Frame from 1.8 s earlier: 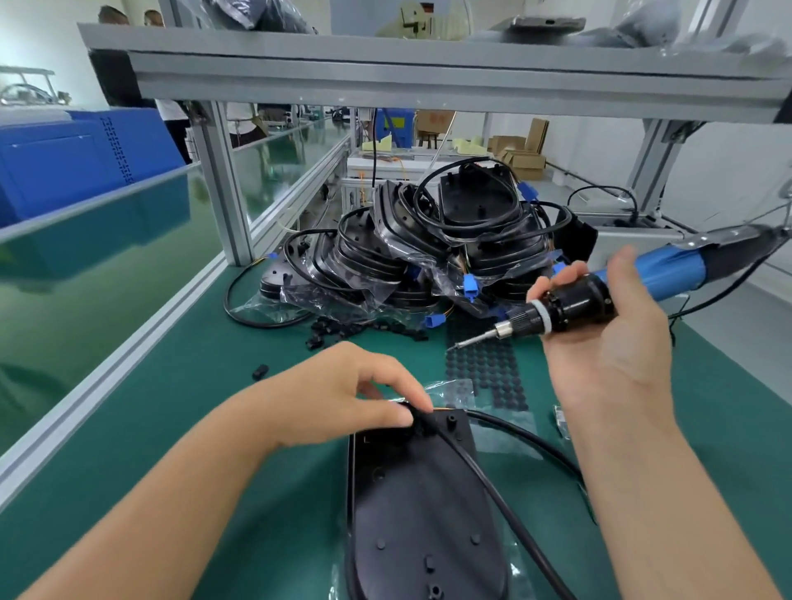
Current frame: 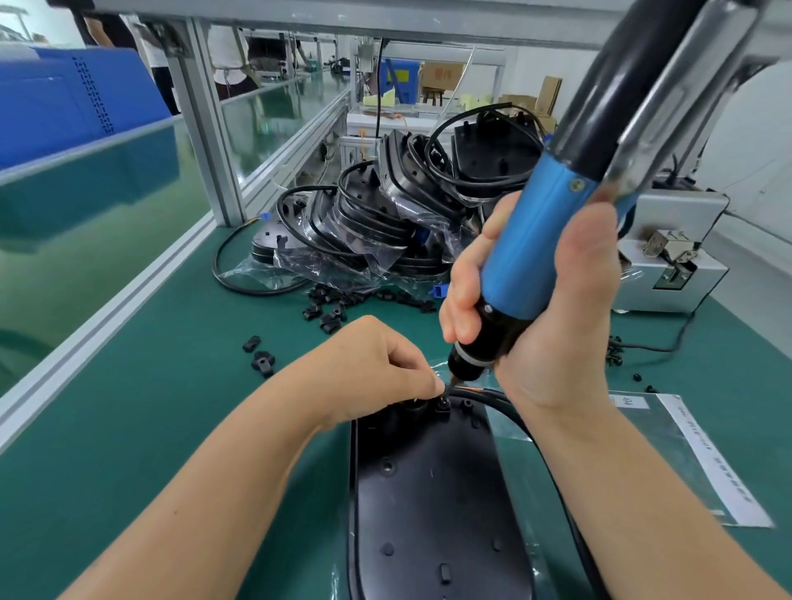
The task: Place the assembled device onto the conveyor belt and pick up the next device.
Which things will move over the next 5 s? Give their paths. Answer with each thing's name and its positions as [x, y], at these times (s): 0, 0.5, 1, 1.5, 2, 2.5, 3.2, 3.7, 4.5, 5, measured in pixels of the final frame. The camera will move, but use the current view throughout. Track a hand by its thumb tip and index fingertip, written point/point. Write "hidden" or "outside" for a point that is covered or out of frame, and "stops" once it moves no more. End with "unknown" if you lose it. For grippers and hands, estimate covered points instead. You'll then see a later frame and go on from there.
blue and black electric screwdriver: hidden hidden [532, 185] [533, 188] [577, 197] [729, 302] [713, 320] stops
left hand: [445, 386]/[439, 394] [453, 387]/[440, 394] [447, 384]/[436, 396] [442, 384]/[436, 396] [449, 384]/[439, 395] [474, 345]/[457, 357] [517, 385]/[516, 351] [507, 385]/[504, 344] [506, 351]/[479, 346] [509, 349]/[487, 353]

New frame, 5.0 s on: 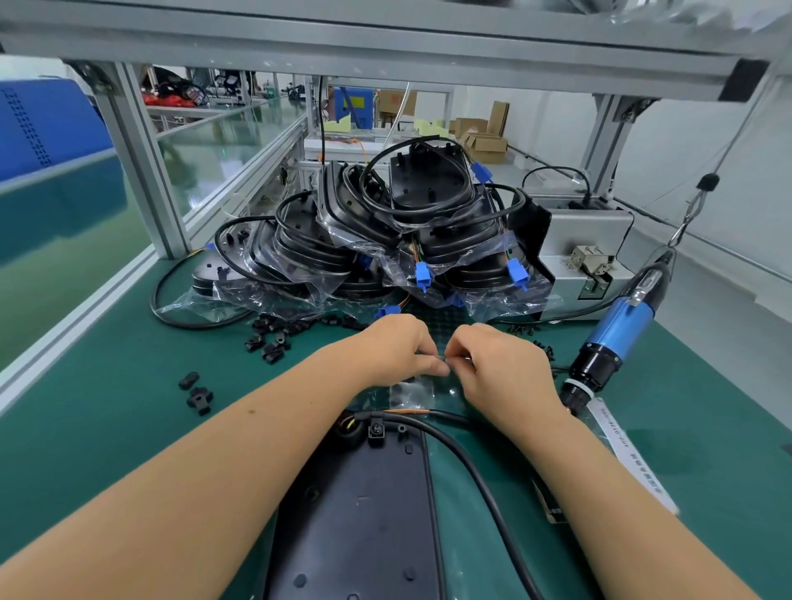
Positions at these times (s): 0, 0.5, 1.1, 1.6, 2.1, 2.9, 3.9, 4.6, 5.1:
black oval device with cable: [356, 526] [356, 526] [356, 526] [356, 526] [356, 526] [356, 526] [356, 526] [356, 526] [361, 541]
left hand: [447, 367]/[428, 372] [441, 362]/[437, 363] [312, 363]/[329, 357] [322, 389]/[342, 388] [322, 389]/[344, 389] [325, 386]/[344, 395] [375, 395]/[398, 391] [361, 389]/[376, 373] [308, 544]/[275, 566]
right hand: [449, 354]/[451, 355] [457, 351]/[456, 354] [310, 466]/[316, 492] [314, 476]/[316, 496] [314, 478]/[314, 502] [306, 484]/[316, 490] [509, 442]/[531, 443] [437, 344]/[427, 326] [450, 459]/[474, 495]

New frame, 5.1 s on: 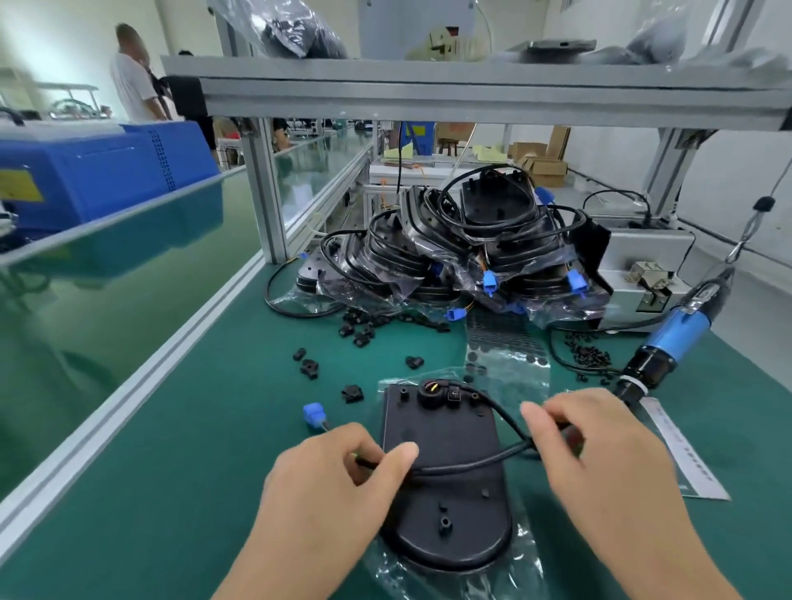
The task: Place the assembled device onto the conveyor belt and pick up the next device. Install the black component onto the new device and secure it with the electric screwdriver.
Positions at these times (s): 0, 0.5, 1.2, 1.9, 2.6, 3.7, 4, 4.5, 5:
black oval device with cable: [443, 473] [448, 480] [38, 451] outside outside hidden hidden hidden hidden
black oval device with cable: [495, 200] [495, 200] [495, 200] [495, 200] [495, 200] [504, 203] [509, 197] [497, 222] [471, 333]
left hand: [419, 443]/[389, 466] [405, 449]/[417, 433] outside outside outside [515, 190]/[475, 191] [525, 195]/[479, 198] [505, 185]/[465, 214] [380, 369]/[356, 363]
right hand: [519, 410]/[537, 438] [505, 447]/[487, 380] [92, 421]/[102, 333] [66, 436]/[41, 399] [213, 400]/[192, 386] [466, 320]/[457, 303] [477, 316]/[470, 298] [583, 263]/[550, 265] [486, 343]/[478, 353]

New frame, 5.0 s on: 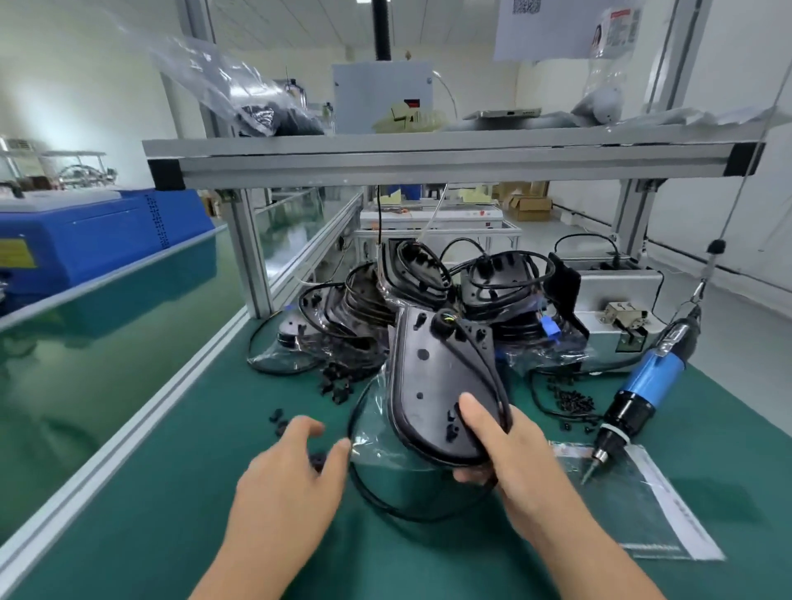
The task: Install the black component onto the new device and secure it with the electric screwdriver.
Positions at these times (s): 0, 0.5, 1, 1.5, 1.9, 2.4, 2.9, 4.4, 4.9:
black oval device with cable: [443, 386] [461, 436] [437, 513] [445, 513] [454, 524] stops
small black plastic cable clamp: [395, 416] [395, 416] [395, 416] [395, 416] [397, 409] [401, 391] [419, 376] [448, 427] [446, 434]
left hand: [349, 430]/[327, 424] [346, 479]/[348, 448] [339, 529]/[340, 512] [342, 498]/[328, 458] [400, 409]/[411, 393] [399, 399]/[409, 384] [358, 403]/[366, 396] [444, 424]/[446, 424] [447, 426]/[447, 431]
right hand: [456, 397]/[452, 405] [483, 454]/[482, 443] [446, 494]/[475, 531] [425, 444]/[448, 421] [427, 433]/[439, 430] [405, 391]/[400, 382] [415, 376]/[426, 384] [453, 420]/[466, 427] [528, 401]/[538, 427]

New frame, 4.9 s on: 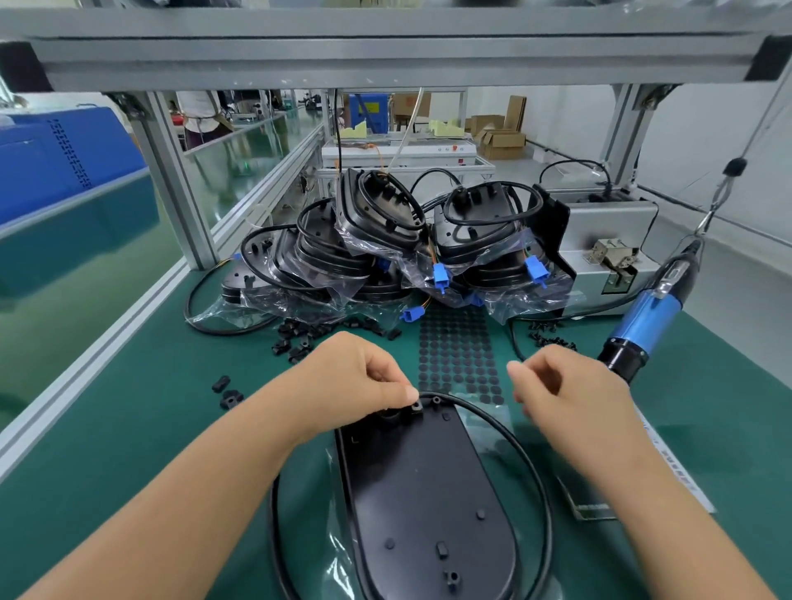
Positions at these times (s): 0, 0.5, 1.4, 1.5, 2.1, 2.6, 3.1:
blue and black electric screwdriver: [647, 322] [647, 322] [635, 279] [621, 265] [572, 267] [584, 270] [592, 279]
small black plastic cable clamp: [416, 403] hidden hidden hidden [406, 423] hidden hidden
left hand: [417, 395]/[416, 400] [555, 372]/[558, 372] [437, 338]/[471, 328] [414, 350]/[441, 346] [364, 373]/[380, 377] [369, 368]/[380, 373] [368, 373]/[386, 372]
right hand: [510, 360]/[521, 388] [666, 338]/[682, 349] [605, 260]/[584, 273] [590, 240]/[568, 254] [529, 241]/[514, 238] [532, 248]/[519, 252] [546, 252]/[532, 249]

